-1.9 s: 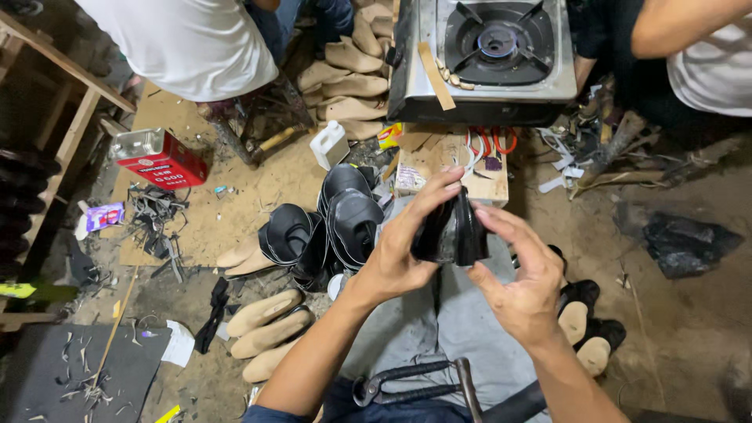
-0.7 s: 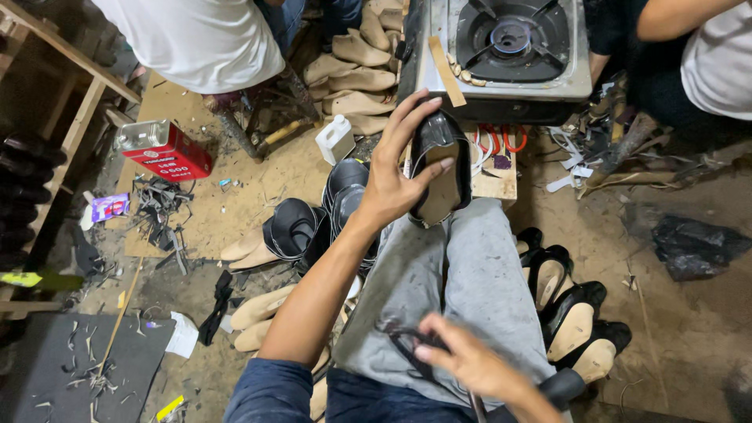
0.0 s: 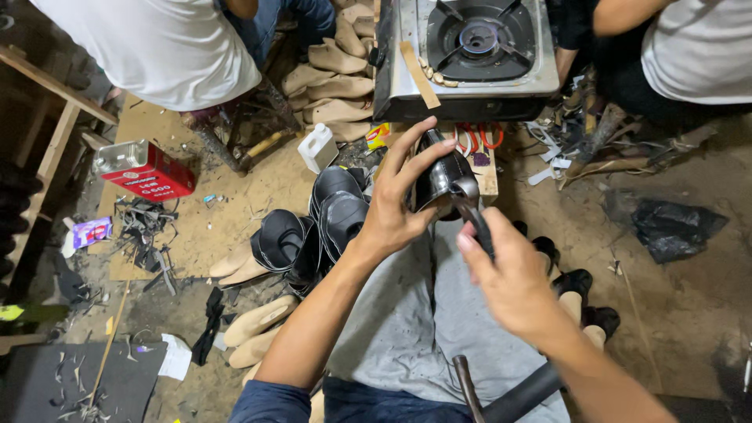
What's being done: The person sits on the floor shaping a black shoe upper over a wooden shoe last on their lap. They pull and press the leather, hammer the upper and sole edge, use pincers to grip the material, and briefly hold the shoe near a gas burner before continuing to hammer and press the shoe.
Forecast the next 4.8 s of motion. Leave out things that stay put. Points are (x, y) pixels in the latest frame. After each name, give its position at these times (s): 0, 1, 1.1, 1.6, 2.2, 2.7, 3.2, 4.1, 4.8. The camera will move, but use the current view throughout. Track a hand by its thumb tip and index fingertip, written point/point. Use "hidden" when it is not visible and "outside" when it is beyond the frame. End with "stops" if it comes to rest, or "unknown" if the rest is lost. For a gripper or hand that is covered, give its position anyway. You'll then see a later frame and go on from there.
black shoe upper on wooden last: (439, 174) (435, 247) (433, 251) (429, 234) (439, 253) (527, 24) outside outside (440, 229)
black-handled metal pincers: (474, 217) (435, 370) stops
left hand: (447, 206)/(452, 144) (397, 180)/(400, 154) (396, 181)/(401, 154) (376, 198)/(389, 191) (368, 196)/(396, 185) (409, 242)/(416, 228) (415, 240)/(426, 227) (418, 238)/(431, 228) (399, 224)/(393, 196)
right hand: (462, 238)/(467, 234) (462, 290)/(467, 251) (453, 298)/(464, 255) (497, 270)/(465, 232) (476, 295)/(468, 236) (543, 26)/(546, 1) (475, 11)/outside (496, 25)/outside (490, 205)/(486, 174)

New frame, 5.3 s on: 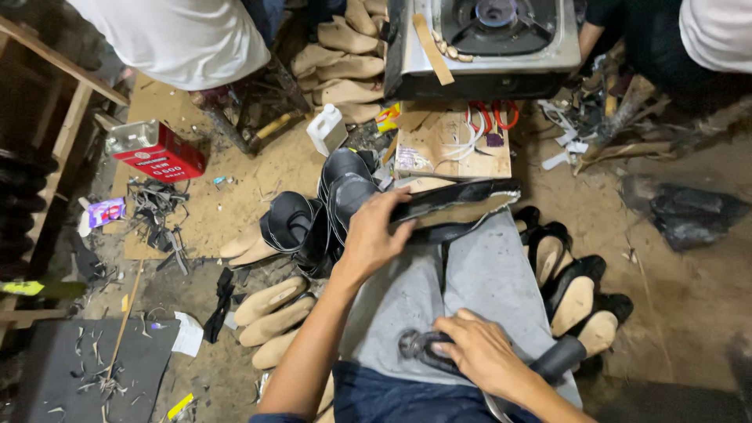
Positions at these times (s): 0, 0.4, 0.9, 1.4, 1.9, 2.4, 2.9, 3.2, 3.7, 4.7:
black-handled metal pincers: (437, 350) (490, 275) (482, 244) (467, 258) (444, 258) (470, 248) (467, 232) (473, 234) (488, 229) (490, 225)
left hand: (413, 223)/(407, 190) (440, 215)/(455, 186) (446, 222)/(459, 188) (406, 240)/(418, 211) (413, 242)/(422, 210) (431, 225)/(425, 193) (444, 215)/(448, 176) (446, 217)/(449, 177) (454, 214)/(458, 177) (469, 204)/(470, 180)
right hand: (438, 349)/(438, 329) (470, 265)/(480, 266) (471, 244)/(478, 249) (453, 272)/(457, 260) (438, 268)/(454, 264) (483, 272)/(479, 262) (481, 249)/(481, 242) (479, 252)/(489, 246) (498, 250)/(496, 239) (494, 243)/(505, 235)

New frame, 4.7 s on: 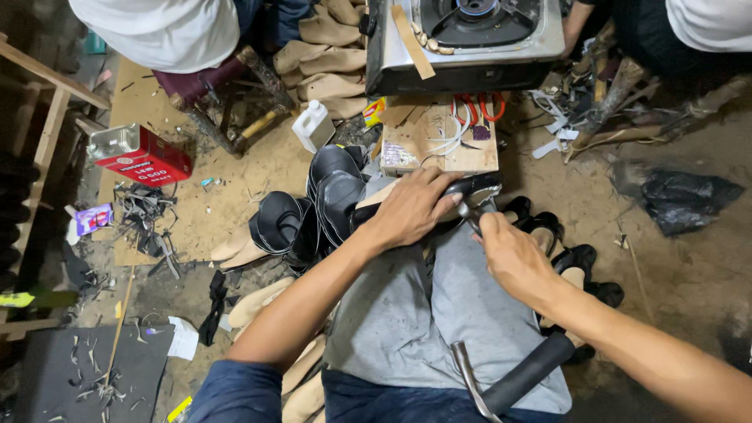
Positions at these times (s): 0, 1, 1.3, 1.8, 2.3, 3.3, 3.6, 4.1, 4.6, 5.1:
black shoe upper on wooden last: (437, 196) (433, 206) (443, 231) (440, 227) (434, 222) (437, 223) (432, 216) (434, 208) stops
black-handled metal pincers: (477, 219) (433, 352) stops
cobbler's hammer with black grip: (515, 383) (505, 395) (529, 412) (573, 264) (520, 242) (502, 251) (489, 235) (426, 238) (404, 228) (422, 231)
left hand: (454, 200)/(454, 175) (440, 229)/(445, 176) (447, 246)/(455, 204) (445, 235)/(448, 191) (440, 232)/(446, 193) (444, 232)/(439, 186) (400, 229)/(387, 192) (396, 221)/(387, 194) stops
right hand: (481, 237)/(491, 229) (535, 403)/(506, 366) outside/(535, 401) (531, 268)/(531, 249) (482, 241)/(490, 239) (485, 252)/(489, 252) (476, 245)/(483, 234) (428, 245)/(435, 239) (423, 242)/(431, 237) (442, 243)/(452, 244)

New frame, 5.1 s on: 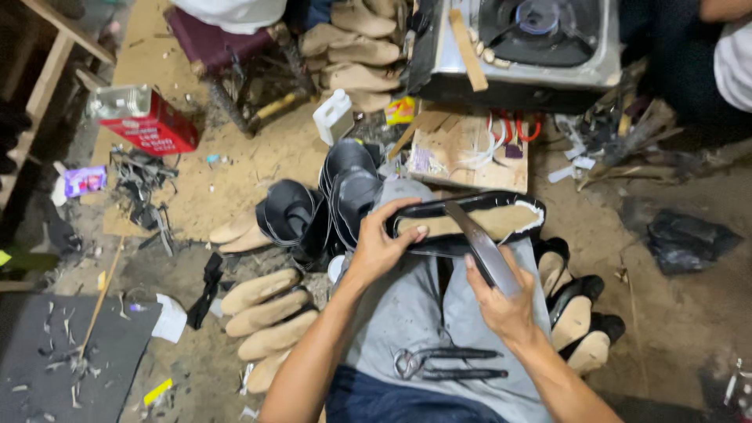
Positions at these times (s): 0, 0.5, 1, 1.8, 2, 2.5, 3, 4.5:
black shoe upper on wooden last: (465, 223) (467, 224) (462, 226) (460, 238) (468, 248) (493, 222) (455, 214) (461, 213)
black-handled metal pincers: (447, 363) (447, 363) (447, 363) (447, 363) (447, 363) (447, 363) (428, 368) (459, 247)
cobbler's hammer with black grip: (485, 256) (475, 258) (543, 249) (534, 387) (546, 408) stops
left hand: (422, 230)/(418, 203) (423, 229)/(419, 200) (420, 233)/(417, 204) (414, 264)/(407, 234) (399, 277)/(428, 259) (472, 255)/(465, 202) (433, 217)/(435, 187) (427, 228)/(449, 196)
right hand: (470, 261)/(480, 262) (459, 266)/(471, 262) (505, 255)/(508, 262) (543, 368)/(537, 357) (543, 313)/(568, 284) (471, 288)/(487, 248) (426, 369)/(430, 353) (451, 253)/(465, 252)

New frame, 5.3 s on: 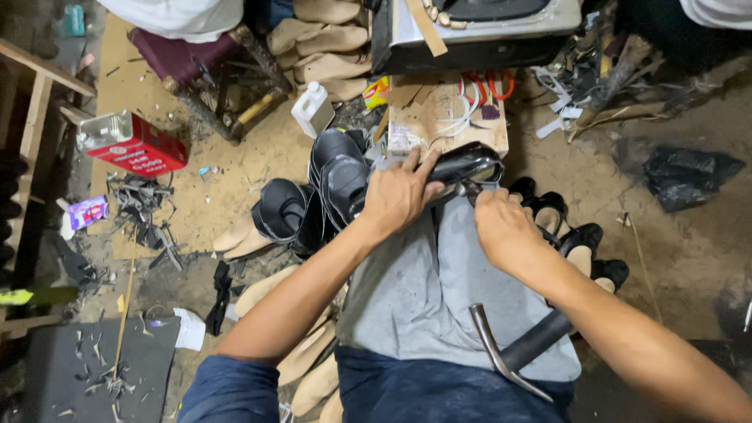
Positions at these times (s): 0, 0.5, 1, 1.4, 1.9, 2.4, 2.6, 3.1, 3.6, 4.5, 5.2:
black-handled metal pincers: (477, 197) (482, 195) (488, 202) (478, 195) (445, 251) (434, 254) (436, 237) (425, 231) (419, 233) (444, 255) (454, 236)
left hand: (440, 187)/(434, 148) (460, 178)/(463, 136) (461, 173)/(454, 142) (453, 193)/(461, 136) (400, 226)/(406, 172) (400, 228)/(409, 182) (401, 229)/(410, 181) (402, 229)/(408, 182) (401, 231)/(409, 186) (404, 231)/(407, 182) (399, 209)/(405, 177)
right hand: (490, 221)/(492, 207) (494, 219)/(495, 203) (482, 217)/(497, 210) (472, 201)/(486, 199) (440, 238)/(422, 242) (433, 238)/(411, 243) (424, 240)/(420, 244) (419, 247)/(433, 242) (417, 250)/(431, 239) (428, 254)/(420, 255) (445, 248)/(442, 240)

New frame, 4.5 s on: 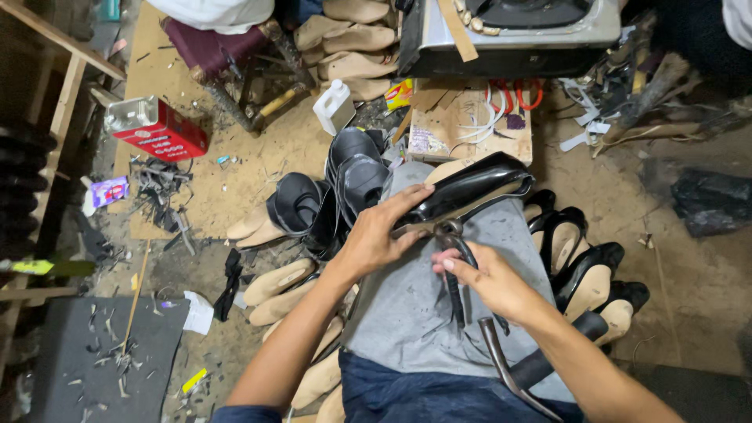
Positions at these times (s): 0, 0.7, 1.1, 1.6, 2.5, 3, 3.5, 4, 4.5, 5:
black shoe upper on wooden last: (463, 194) (466, 192) (465, 192) (470, 192) (470, 187) (482, 208) (484, 205) (487, 205) (489, 201) (485, 206)
black-handled metal pincers: (461, 264) (473, 246) (449, 244) (456, 239) (447, 348) stops
cobbler's hammer with black grip: (533, 368) (533, 368) (533, 368) (533, 368) (533, 368) (595, 341) (489, 245) (523, 279) (457, 252) (516, 254)
left hand: (422, 237)/(430, 188) (419, 215)/(428, 183) (425, 214)/(427, 181) (433, 214)/(432, 177) (444, 207)/(428, 181) (439, 236)/(441, 202) (444, 238)/(439, 204) (445, 240)/(441, 207) (440, 240)/(440, 203) (447, 239)/(443, 205)
right hand: (445, 262)/(436, 262) (462, 257)/(459, 249) (449, 256)/(458, 249) (453, 254)/(466, 248) (505, 339)/(500, 310) (601, 370)/(582, 337) (483, 267)/(497, 263) (488, 270)/(497, 250) (458, 278)/(471, 259) (491, 268)/(492, 264)

